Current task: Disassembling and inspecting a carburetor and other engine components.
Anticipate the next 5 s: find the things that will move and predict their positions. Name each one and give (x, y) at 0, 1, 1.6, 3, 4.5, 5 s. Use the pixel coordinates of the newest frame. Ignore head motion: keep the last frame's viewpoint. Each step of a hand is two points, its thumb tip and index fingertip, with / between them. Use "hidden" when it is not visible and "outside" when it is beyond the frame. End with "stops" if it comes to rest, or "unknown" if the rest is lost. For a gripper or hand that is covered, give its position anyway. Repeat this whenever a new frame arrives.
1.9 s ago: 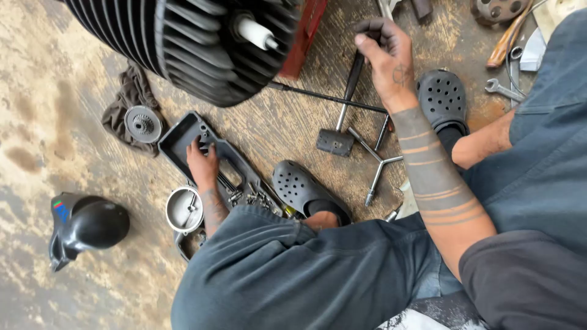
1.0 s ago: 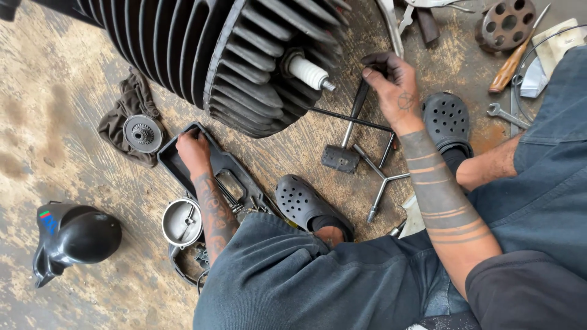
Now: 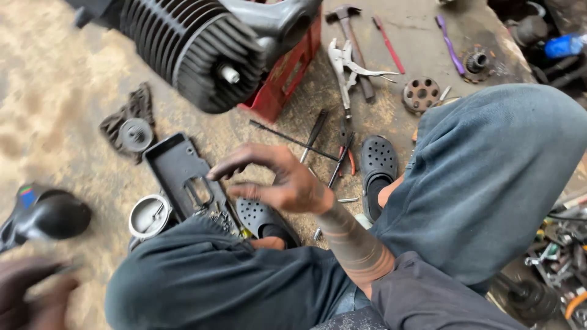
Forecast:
right hand: (231, 191)/(216, 173) (296, 111)/(298, 102) (289, 74)/(292, 58) (285, 60)/(278, 56) (270, 68)/(269, 63) (271, 69)/(268, 60)

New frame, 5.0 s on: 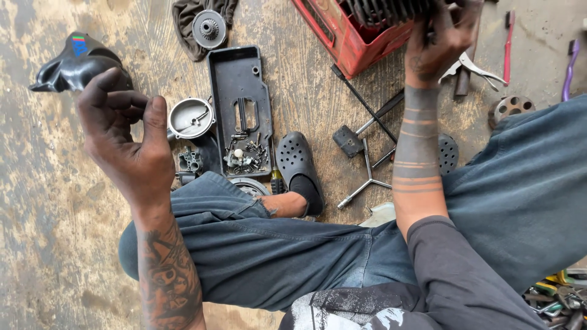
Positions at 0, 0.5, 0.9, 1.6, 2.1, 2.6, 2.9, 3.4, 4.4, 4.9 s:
small metal nut: hidden hidden hidden hidden hidden hidden hidden (299, 98) (375, 25) hidden
left hand: (158, 98)/(115, 73) (171, 92)/(133, 69) (180, 96)/(146, 69) (183, 95)/(149, 65) (168, 91)/(130, 64) (191, 83)/(158, 56) (240, 91)/(232, 72) (296, 91)/(284, 66) (293, 117)/(286, 85) (296, 122)/(286, 83)
right hand: outside outside outside outside outside outside (401, 17)/(407, 4) (293, 98)/(299, 83) (366, 26)/(370, 23) (364, 22)/(369, 21)

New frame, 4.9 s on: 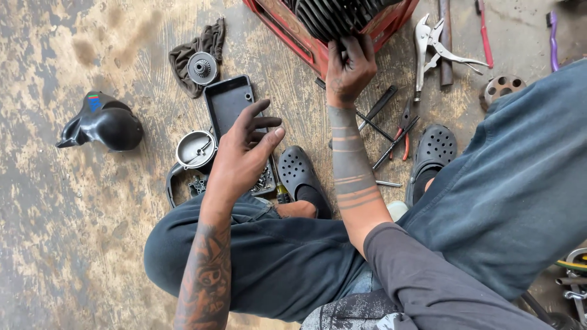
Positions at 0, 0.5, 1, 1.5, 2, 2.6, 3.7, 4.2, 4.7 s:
black T-handle socket wrench: (364, 119) (364, 119) (364, 119) (364, 119) (364, 119) (364, 119) (364, 119) (341, 108) (345, 114)
left hand: (280, 135)/(267, 103) (280, 127)/(271, 101) (278, 131)/(269, 103) (278, 130)/(268, 101) (279, 130)/(268, 100) (272, 131)/(264, 103) (275, 147)/(265, 114) (276, 150)/(267, 119) (286, 150)/(278, 120)
right hand: (331, 38)/(335, 37) (328, 39)/(333, 34) (328, 41)/(334, 34) (331, 37)/(338, 26) (337, 35)/(342, 27) (334, 36)/(337, 31) (380, 86)/(386, 81) (376, 148)/(392, 126) (401, 125)/(411, 127)

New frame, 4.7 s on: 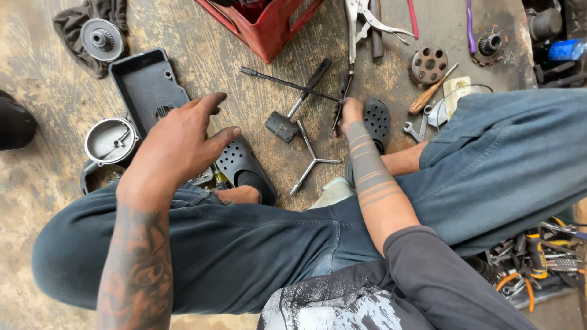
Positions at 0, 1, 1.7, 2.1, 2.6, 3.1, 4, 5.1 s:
black T-handle socket wrench: (295, 86) (426, 68) (371, 27) (345, 27) (354, 1) (362, 26) (326, 32) (347, 29)
left hand: (233, 130)/(219, 96) (342, 57)/(345, 43) (336, 54)/(332, 21) (332, 50)/(331, 16) (331, 45)/(329, 11) (344, 53)/(346, 40) (349, 49)/(341, 60) (347, 51)/(351, 48)
right hand: (347, 98)/(357, 98) (391, 146)/(381, 116) (384, 134)/(382, 107) (374, 129)/(375, 104) (373, 126)/(371, 100) (419, 124)/(414, 116) (384, 135)/(420, 119) (402, 129)/(395, 150)

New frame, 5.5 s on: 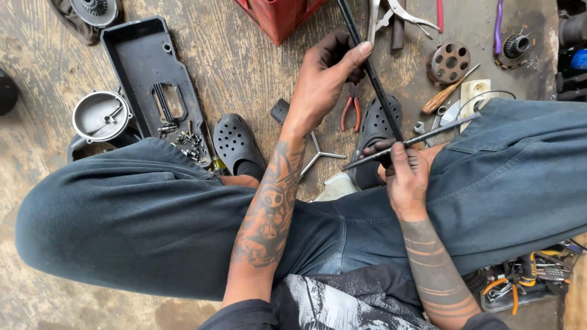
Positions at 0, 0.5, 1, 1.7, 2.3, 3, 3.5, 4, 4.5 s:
black T-handle socket wrench: (368, 64) (359, 70) (369, 71) (363, 73) (358, 66) (355, 65) (346, 58) (313, 122) (290, 124)
left hand: (365, 50)/(362, 60) (358, 52)/(349, 61) (362, 51)/(368, 51) (356, 48)/(363, 48) (347, 52)/(357, 34) (348, 53)/(352, 41) (133, 173)/(108, 130) (46, 224)/(41, 209) (165, 159)/(157, 151)
right hand: (398, 146)/(380, 147) (399, 153)/(461, 138) (414, 138)/(399, 169) (387, 148)/(397, 132) (373, 122)/(378, 98) (376, 126)/(377, 99) (384, 146)/(382, 120) (368, 161)/(357, 153) (329, 149)/(323, 144)

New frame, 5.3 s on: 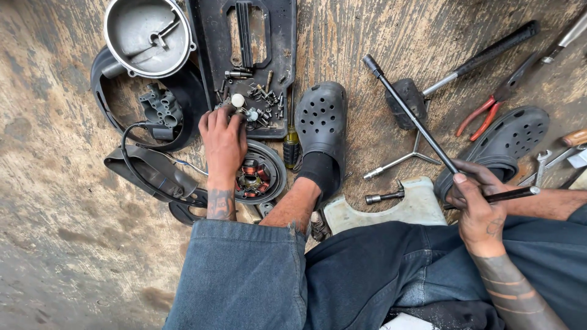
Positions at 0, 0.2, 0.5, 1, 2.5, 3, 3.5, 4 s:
small round white plastic part: (238, 100) (238, 100) (235, 99) (235, 95) (241, 86) stops
left hand: (243, 125)/(240, 117) (243, 126)/(241, 117) (235, 123)/(234, 112) (229, 115)/(229, 104) (218, 115)/(217, 104) (239, 124)/(237, 115) (266, 124)/(268, 107) (267, 122)/(269, 106)
right hand: (460, 178)/(456, 161) (456, 177)/(451, 160) (456, 177)/(451, 160) (457, 176)/(451, 160) (458, 177)/(454, 159) (458, 187)/(451, 172) (454, 192)/(450, 176) (448, 183)/(448, 163)

